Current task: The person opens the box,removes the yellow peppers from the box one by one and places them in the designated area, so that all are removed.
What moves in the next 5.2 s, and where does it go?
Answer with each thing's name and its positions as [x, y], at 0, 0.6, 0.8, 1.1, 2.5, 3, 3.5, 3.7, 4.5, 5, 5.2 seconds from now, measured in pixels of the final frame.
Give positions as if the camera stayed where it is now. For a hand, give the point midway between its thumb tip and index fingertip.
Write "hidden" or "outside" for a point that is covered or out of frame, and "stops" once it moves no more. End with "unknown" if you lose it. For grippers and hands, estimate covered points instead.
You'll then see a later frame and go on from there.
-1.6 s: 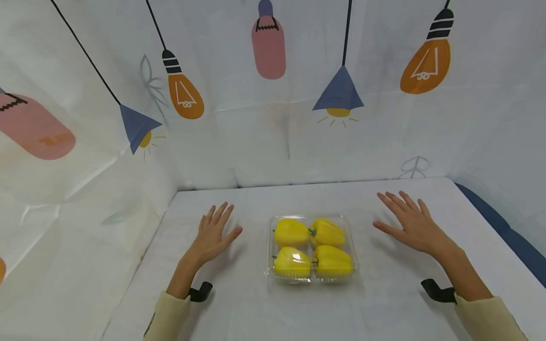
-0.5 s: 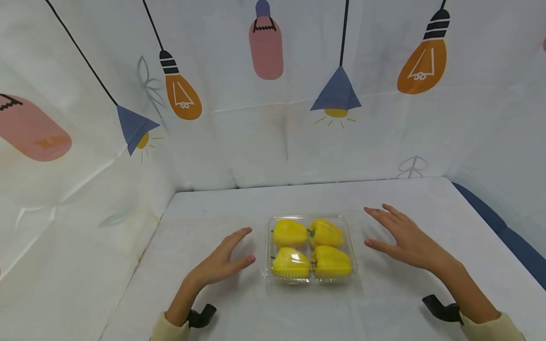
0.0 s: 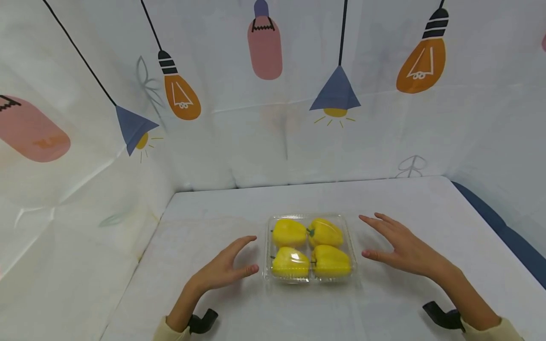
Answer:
left hand: [256, 255] [262, 266] [263, 271] [265, 272] [267, 274] [266, 272] [266, 271] [266, 271] [266, 274] stops
right hand: [365, 238] [361, 247] [359, 252] [358, 255] [356, 261] stops

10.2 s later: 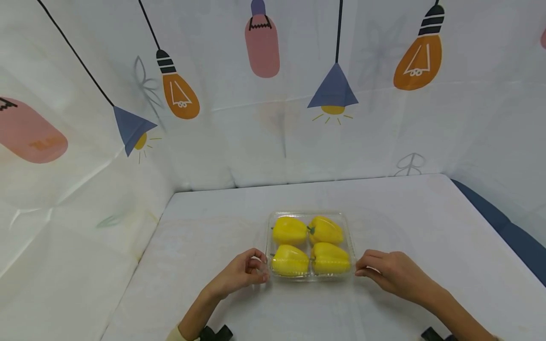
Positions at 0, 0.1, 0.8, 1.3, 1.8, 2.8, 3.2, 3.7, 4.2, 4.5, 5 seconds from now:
clear plastic clamshell box: [310, 245] [310, 245] [311, 244] [311, 242] [311, 239] [310, 231] stops
right hand: [361, 280] [361, 279] [369, 265] [369, 245] [366, 219] [354, 190] [345, 200] [343, 208] [341, 210] stops

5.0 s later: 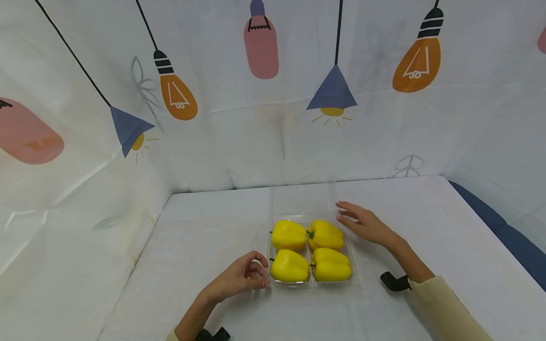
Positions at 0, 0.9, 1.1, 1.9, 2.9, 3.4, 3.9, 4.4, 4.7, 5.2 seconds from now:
left hand: [267, 279] [268, 277] [268, 275] [267, 270] stops
right hand: [340, 214] [344, 219] [343, 222] [340, 239] [333, 260] [330, 266] stops

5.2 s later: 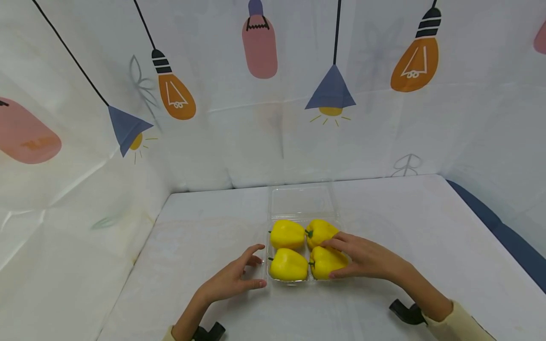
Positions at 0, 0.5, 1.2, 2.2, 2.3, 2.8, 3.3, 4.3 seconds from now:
yellow bell pepper: [329, 262] [329, 261] [331, 259] [338, 251] [340, 249] [352, 237] [361, 229] [367, 226]
right hand: [328, 266] [329, 263] [334, 256] [342, 248] [345, 246] [357, 235] [366, 226] [373, 222]

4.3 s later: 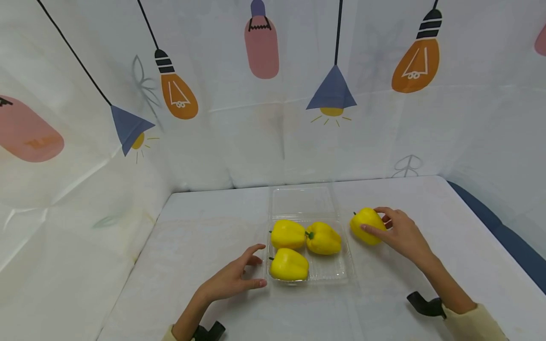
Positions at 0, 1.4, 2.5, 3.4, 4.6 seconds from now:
right hand: [373, 222] [375, 224] [368, 223] [346, 232] [326, 252]

